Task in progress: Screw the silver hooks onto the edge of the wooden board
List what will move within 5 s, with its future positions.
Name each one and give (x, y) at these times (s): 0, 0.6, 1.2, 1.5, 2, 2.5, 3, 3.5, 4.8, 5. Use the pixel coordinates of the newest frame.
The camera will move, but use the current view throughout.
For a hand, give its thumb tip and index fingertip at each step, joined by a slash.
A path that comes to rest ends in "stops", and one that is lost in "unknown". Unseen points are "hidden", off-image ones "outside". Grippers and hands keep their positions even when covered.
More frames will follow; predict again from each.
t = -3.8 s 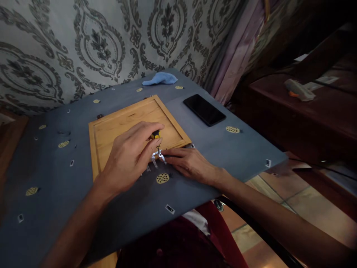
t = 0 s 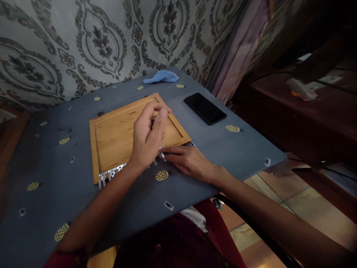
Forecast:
yellow and black screwdriver: (154, 130) (156, 139) (156, 140) (158, 141) (158, 143) (159, 144) (156, 141) (147, 135) (163, 145) (162, 142)
left hand: (167, 106)/(169, 114) (161, 102)/(164, 113) (164, 99)/(167, 116) (177, 98)/(176, 121) (169, 92)/(173, 120) (170, 99)/(175, 124) (159, 96)/(165, 118) (138, 89)/(156, 117) (177, 100)/(179, 121) (182, 104)/(179, 120)

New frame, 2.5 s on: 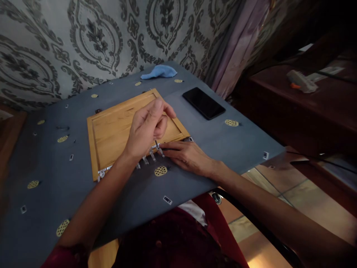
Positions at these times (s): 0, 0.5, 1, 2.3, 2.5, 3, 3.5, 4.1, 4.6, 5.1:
yellow and black screwdriver: (155, 138) (152, 136) (142, 129) (159, 139) (158, 137) (158, 140) (154, 135) (152, 137) (155, 139) (157, 140)
left hand: (165, 91)/(171, 118) (154, 88)/(162, 112) (130, 79)/(152, 110) (173, 92)/(176, 114) (178, 96)/(176, 113) (170, 99)/(172, 117) (164, 94)/(167, 107) (161, 94)/(163, 107) (167, 101)/(168, 111) (175, 113)/(184, 117)

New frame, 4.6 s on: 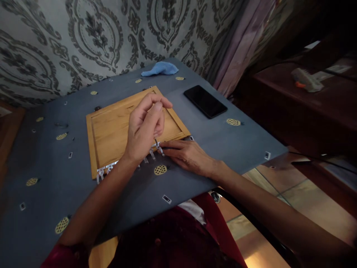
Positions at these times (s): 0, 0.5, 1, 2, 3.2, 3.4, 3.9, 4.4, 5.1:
left hand: (168, 98)/(169, 108) (176, 111)/(185, 116) (166, 92)/(173, 111) (144, 86)/(164, 111) (175, 97)/(175, 109) (176, 99)/(176, 110) (158, 91)/(163, 105) (166, 100)/(170, 110) (175, 106)/(183, 114)

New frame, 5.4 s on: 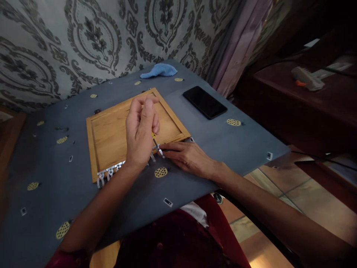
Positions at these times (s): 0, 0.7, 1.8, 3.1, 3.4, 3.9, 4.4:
yellow and black screwdriver: (153, 136) (157, 141) (149, 136) hidden hidden (156, 144) (156, 145)
left hand: (153, 95)/(158, 105) (175, 103)/(179, 115) (152, 83)/(161, 102) (181, 115)/(191, 126) (183, 113)/(191, 121) (175, 113)/(184, 117) (175, 115)/(184, 119)

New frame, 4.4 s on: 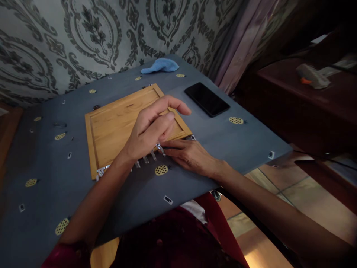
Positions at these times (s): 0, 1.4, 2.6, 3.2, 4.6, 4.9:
yellow and black screwdriver: (158, 142) hidden (147, 130) (153, 135) (159, 137) (159, 137)
left hand: (179, 111)/(188, 115) (177, 96)/(176, 112) (158, 70)/(164, 94) (167, 86)/(170, 104) (183, 92)/(183, 106) (187, 97)/(184, 109)

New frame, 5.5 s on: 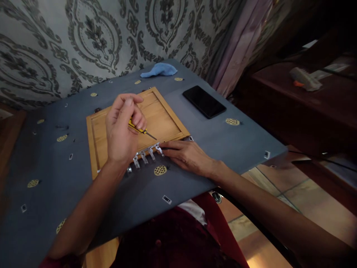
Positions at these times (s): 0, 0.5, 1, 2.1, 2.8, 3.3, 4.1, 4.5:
yellow and black screwdriver: (139, 129) (142, 134) (147, 137) (154, 125) (149, 119) (150, 120) (146, 136) (156, 142)
left hand: (138, 93)/(142, 103) (144, 106)/(146, 113) (152, 109)/(156, 116) (174, 110)/(178, 116) (167, 95)/(166, 105) (162, 96)/(163, 104) (146, 101)/(148, 110) (169, 112)/(174, 120)

